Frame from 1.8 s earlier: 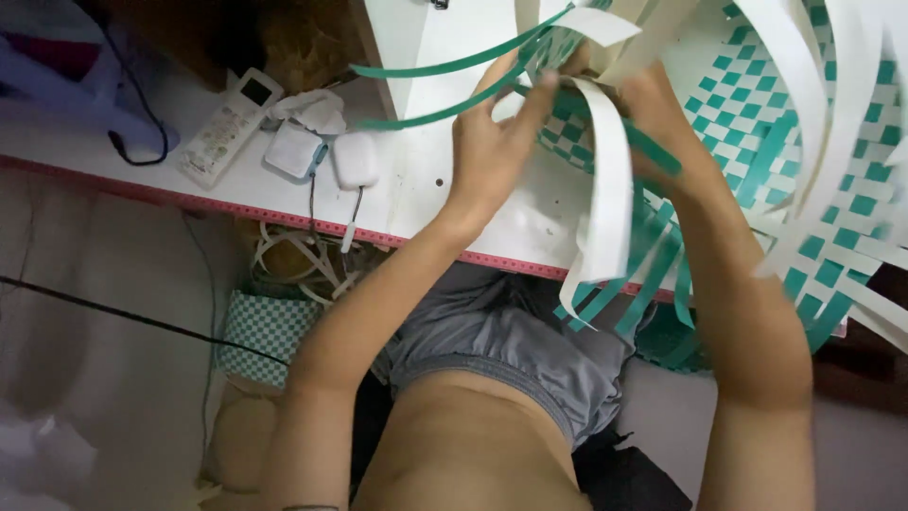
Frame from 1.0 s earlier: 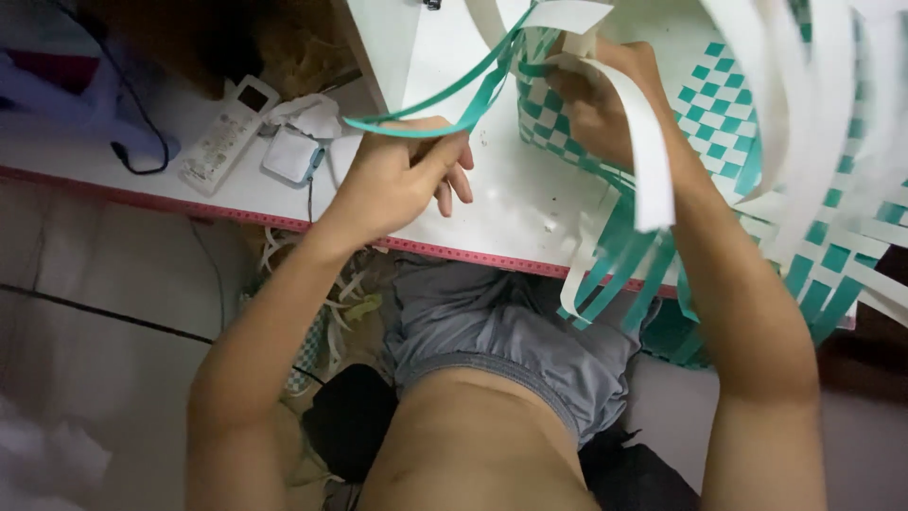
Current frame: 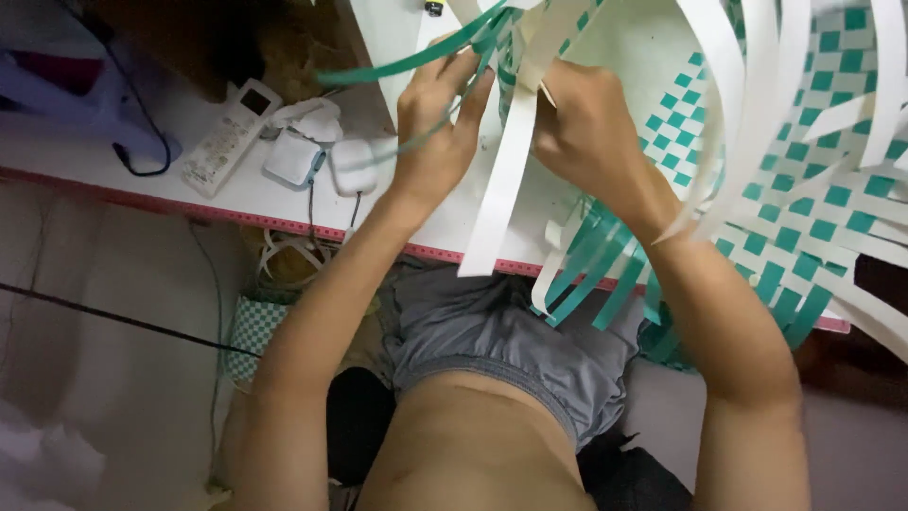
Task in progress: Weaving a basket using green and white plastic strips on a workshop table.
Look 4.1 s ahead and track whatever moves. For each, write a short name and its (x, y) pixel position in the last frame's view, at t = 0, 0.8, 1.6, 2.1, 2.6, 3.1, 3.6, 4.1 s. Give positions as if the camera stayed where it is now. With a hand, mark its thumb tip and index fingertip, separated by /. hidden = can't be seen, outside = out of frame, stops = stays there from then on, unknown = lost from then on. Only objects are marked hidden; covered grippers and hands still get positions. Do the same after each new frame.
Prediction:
green and white woven basket: (709, 142) (709, 149) (688, 155) (662, 162) (687, 155) (690, 143) (707, 148) (703, 152)
left hand: (488, 73)/(484, 84) (491, 60)/(490, 40) (473, 111)/(463, 133) (430, 149)/(442, 151) (481, 134)/(448, 186) (398, 175)/(425, 134) (478, 131)/(462, 140) (507, 137)/(476, 138)
right hand: (529, 82)/(533, 107) (528, 88)/(522, 75) (488, 99)/(504, 116) (480, 106)/(474, 98) (504, 75)/(524, 91) (505, 122)/(512, 95) (518, 128)/(524, 113) (521, 129)/(532, 140)

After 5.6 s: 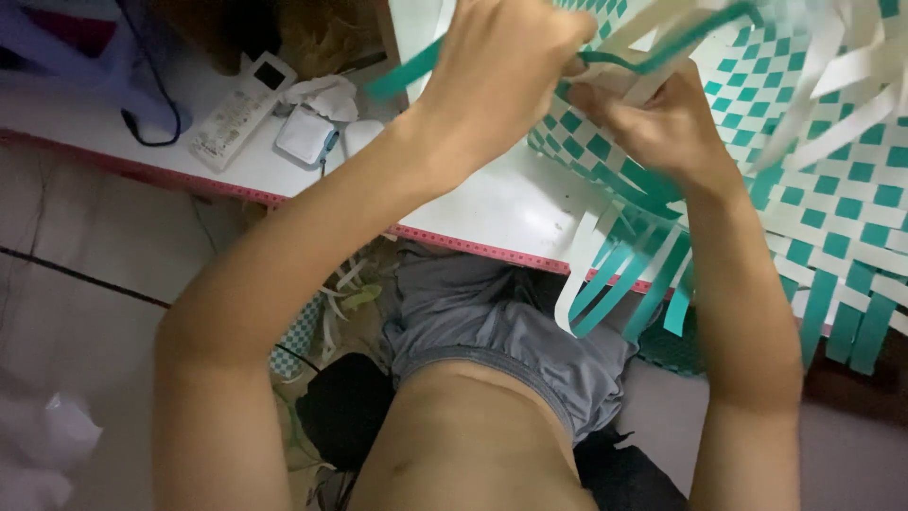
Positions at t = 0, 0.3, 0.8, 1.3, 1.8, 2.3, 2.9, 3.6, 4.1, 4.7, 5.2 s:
green and white woven basket: (738, 135) (738, 138) (739, 135) (741, 144) (745, 143) (746, 144) (755, 144) stops
left hand: (530, 36)/(526, 74) (520, 56)/(534, 74) (489, 82)/(534, 95) (505, 42)/(516, 44) (552, 41)/(558, 59) (567, 74)/(562, 110) (600, 91)/(605, 105) (594, 78)/(614, 88) (594, 101)/(630, 95) (596, 124)/(595, 136) (595, 122)/(599, 153)
right hand: (576, 89)/(561, 80) (578, 88)/(572, 76) (568, 93)/(555, 72) (570, 90)/(565, 85) (574, 105)/(560, 90) (585, 79)/(562, 81) (565, 102)/(567, 87) (588, 94)/(579, 93) (618, 102)/(614, 99) (606, 92)/(593, 90) (619, 84)/(605, 109)

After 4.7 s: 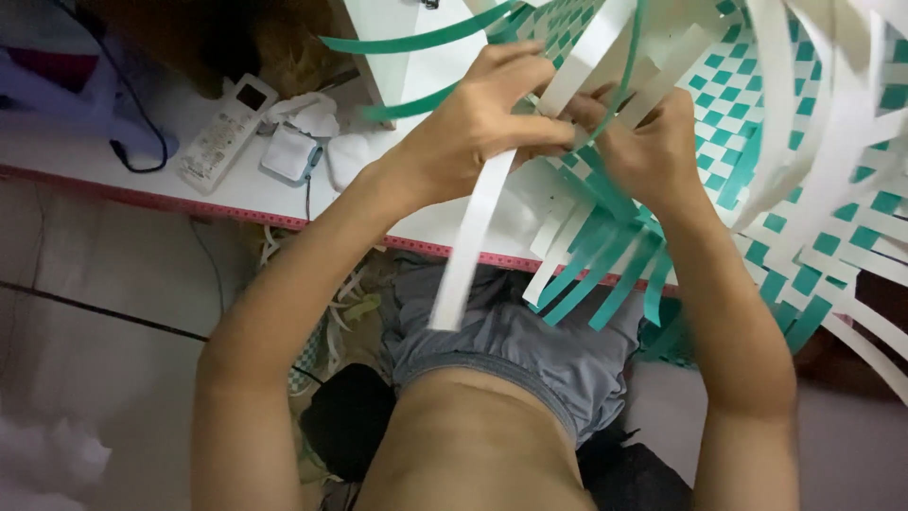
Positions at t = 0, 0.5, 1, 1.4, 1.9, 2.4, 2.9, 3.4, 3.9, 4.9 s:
green and white woven basket: (724, 142) (723, 144) (717, 143) (721, 148) (708, 148) stops
left hand: (563, 129)/(562, 141) (564, 126)/(568, 156) (600, 109)/(563, 44) (568, 99)/(570, 98) (584, 72)/(551, 93) (577, 96)/(577, 112) (608, 102)/(572, 112) (612, 76)/(575, 97) (610, 73)/(600, 79) (628, 81)/(591, 109)
right hand: (574, 96)/(562, 95) (587, 87)/(575, 112) (566, 111)/(556, 106) (578, 111)/(569, 109) (593, 108)/(571, 122) (575, 106)/(625, 167) (579, 118)/(582, 135) (577, 119)/(598, 104) (615, 103)/(596, 119) (587, 121)/(588, 144)

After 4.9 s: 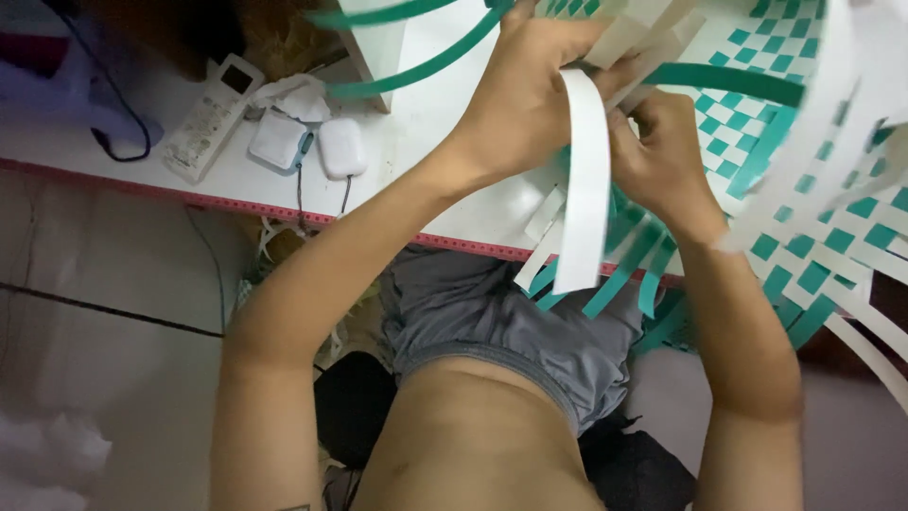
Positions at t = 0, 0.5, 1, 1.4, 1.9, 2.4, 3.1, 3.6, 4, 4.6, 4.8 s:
green and white woven basket: (731, 135) (738, 135) (728, 130) (729, 123) (741, 127) (734, 124) (730, 125) (738, 126) (741, 127) stops
left hand: (641, 62)/(599, 93) (627, 39)/(606, 44) unknown
right hand: (594, 104)/(595, 130) (686, 96)/(666, 81) (688, 147)/(674, 112) (681, 274)/(702, 110) (614, 103)/(611, 89) (634, 41)/(619, 55) (627, 111)/(673, 103) (615, 105)/(666, 92) (629, 86)/(640, 103) (633, 96)/(639, 101) (637, 103)/(644, 105)

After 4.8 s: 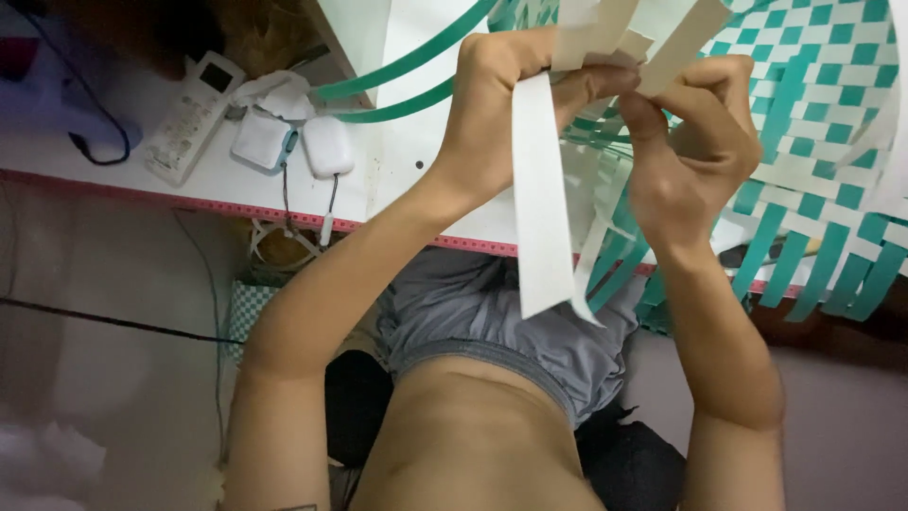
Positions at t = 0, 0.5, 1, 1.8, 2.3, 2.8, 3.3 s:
green and white woven basket: (738, 121) (733, 122) (735, 124) (727, 124) (718, 119) stops
left hand: (622, 78)/(631, 63) (646, 106)/(656, 63) (645, 106)/(662, 68) (630, 95)/(661, 58) (639, 87)/(653, 49) (626, 66)/(640, 23) (636, 75)/(649, 38)
right hand: (627, 95)/(634, 97) (636, 96)/(646, 96) (661, 97)/(660, 102) (642, 89)/(648, 102) (632, 239)/(672, 246) (626, 171)/(631, 167) (623, 157)/(633, 186)

